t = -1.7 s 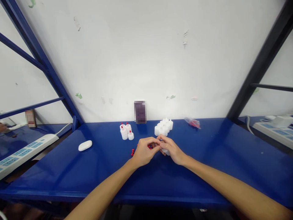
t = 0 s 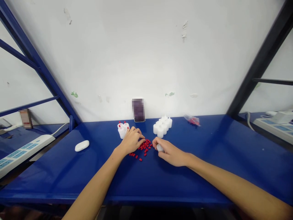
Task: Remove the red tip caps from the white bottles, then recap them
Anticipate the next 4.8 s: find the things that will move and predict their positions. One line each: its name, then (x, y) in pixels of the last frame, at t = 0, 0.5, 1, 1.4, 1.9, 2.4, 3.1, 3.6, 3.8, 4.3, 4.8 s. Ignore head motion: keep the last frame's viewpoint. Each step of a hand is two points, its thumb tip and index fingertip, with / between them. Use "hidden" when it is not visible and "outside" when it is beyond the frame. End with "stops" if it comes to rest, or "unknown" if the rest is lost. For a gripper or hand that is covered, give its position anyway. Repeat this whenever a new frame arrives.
white plastic bottle: (160, 147) (158, 151) (161, 150) (166, 153) (160, 147) (154, 141) hidden hidden hidden hidden hidden
white plastic bottle: hidden hidden hidden hidden hidden hidden (173, 125) (162, 125) (160, 127) (161, 126) (160, 131)
left hand: (145, 139)/(145, 140) (152, 140)/(152, 139) (156, 149)/(158, 148) (160, 152)/(164, 152) (158, 148)/(162, 146) (149, 140)/(151, 138) (127, 125)/(129, 122) (130, 129)/(134, 127) (135, 132)/(139, 131) (142, 137)/(146, 138) (146, 141)/(150, 139)
right hand: (161, 153)/(156, 150) (154, 154)/(154, 156) (159, 153)/(159, 155) (158, 163)/(164, 157) (154, 146)/(159, 154) (157, 142)/(155, 143) (172, 129)/(171, 122) (161, 127)/(160, 122) (159, 129)/(158, 124) (160, 129)/(159, 123) (157, 134)/(157, 129)

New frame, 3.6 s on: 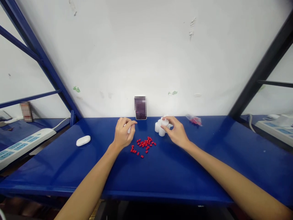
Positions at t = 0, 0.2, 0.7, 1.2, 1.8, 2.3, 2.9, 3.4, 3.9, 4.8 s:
white plastic bottle: (165, 123) (162, 125) (163, 124) (162, 129) (163, 140) (164, 141) (165, 137) (162, 141) (162, 142) (125, 138)
red tip cap: hidden hidden hidden hidden hidden hidden (156, 143) (155, 141) (143, 138) (125, 135)
left hand: (133, 125)/(137, 124) (137, 129)/(141, 128) (144, 134)/(148, 135) (148, 138)/(151, 137) (151, 142)/(154, 141) (153, 143)/(155, 142) (156, 145)/(157, 144) (154, 142)/(156, 141) (154, 144)/(157, 143) (127, 136)/(126, 134)
right hand: (163, 125)/(163, 120) (162, 127)/(161, 122) (162, 127)/(161, 121) (159, 132)/(159, 127) (164, 136)/(161, 134) (163, 137)/(159, 136) (162, 139)/(161, 140) (161, 143)/(162, 144) (154, 142)/(160, 147) (157, 139)/(159, 143)

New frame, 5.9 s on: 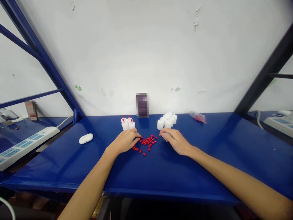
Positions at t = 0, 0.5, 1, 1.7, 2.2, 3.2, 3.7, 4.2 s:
white plastic bottle: (167, 140) (167, 143) (167, 143) (166, 142) (150, 136) (124, 125) hidden hidden
left hand: (139, 138)/(141, 138) (160, 141)/(161, 140) (160, 142)/(164, 139) (161, 144)/(162, 144) (163, 146)/(164, 146) (126, 126)/(125, 128) (129, 127)/(129, 124) (139, 141)/(140, 140)
right hand: (162, 133)/(162, 139) (161, 136)/(168, 146) (159, 138)/(162, 147) (158, 141)/(162, 149) (159, 143)/(163, 151) (160, 139)/(162, 143) (163, 138)/(162, 144) (162, 137)/(163, 144)

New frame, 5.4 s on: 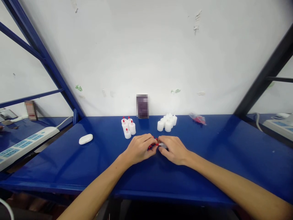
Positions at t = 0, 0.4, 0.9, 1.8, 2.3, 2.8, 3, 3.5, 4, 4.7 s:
left hand: (154, 145)/(157, 145) (154, 145)/(157, 146) (154, 146)/(155, 147) (160, 151)/(162, 150) (122, 125)/(121, 126) (125, 126)/(124, 126) (125, 127)/(125, 127) (131, 136)/(130, 138) (132, 144)/(135, 145) (170, 137)/(172, 136)
right hand: (159, 147)/(160, 148) (157, 147)/(160, 147) (156, 146)/(161, 149) (158, 147)/(161, 153) (161, 138)/(159, 137) (162, 137)/(159, 138) (162, 137)/(159, 138) (163, 137)/(160, 140) (161, 137)/(160, 143) (170, 131)/(167, 142)

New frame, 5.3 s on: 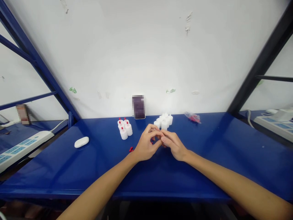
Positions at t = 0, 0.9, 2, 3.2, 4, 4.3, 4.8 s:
white plastic bottle: hidden (172, 121) (168, 120) (162, 140) (159, 140) (157, 141) (157, 143)
red tip cap: (144, 130) (119, 123) hidden hidden hidden hidden hidden
left hand: (163, 138)/(164, 137) (120, 126)/(120, 125) (126, 133)/(125, 137) (138, 139)/(141, 141) (147, 139)/(148, 138) (148, 142)/(149, 141) (148, 143)/(149, 143)
right hand: (162, 137)/(160, 141) (170, 121)/(170, 118) (161, 121)/(163, 118) (160, 137)/(157, 137) (154, 143)/(153, 141) (154, 143)/(151, 140) (154, 145)/(153, 145)

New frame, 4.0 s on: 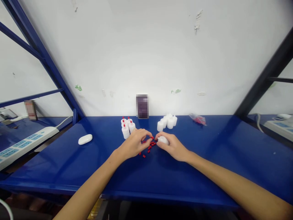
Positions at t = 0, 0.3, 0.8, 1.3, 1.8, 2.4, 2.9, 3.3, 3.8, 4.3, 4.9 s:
white plastic bottle: (163, 141) (162, 141) (162, 144) (162, 145) (162, 145) (163, 144) (136, 135) (132, 136) hidden hidden (133, 137)
red tip cap: (152, 138) (154, 139) (155, 143) (156, 145) (156, 145) (142, 136) (133, 130) hidden hidden hidden (132, 133)
left hand: (151, 139)/(152, 138) (152, 142)/(153, 141) (152, 143)/(153, 144) (154, 145)/(156, 144) (154, 146)/(157, 145) (156, 147)/(158, 147) (133, 133)/(132, 133) (132, 132)/(132, 128) (143, 145)/(144, 145) (142, 141)/(144, 142) (165, 130)/(164, 129)
right hand: (158, 143)/(157, 141) (158, 144)/(155, 140) (158, 145)/(157, 145) (159, 146)/(156, 143) (158, 147)/(160, 147) (156, 144)/(158, 146) (164, 138)/(160, 137) (163, 137)/(160, 138) (163, 138)/(160, 139) (162, 139)/(159, 139) (165, 136)/(162, 141)

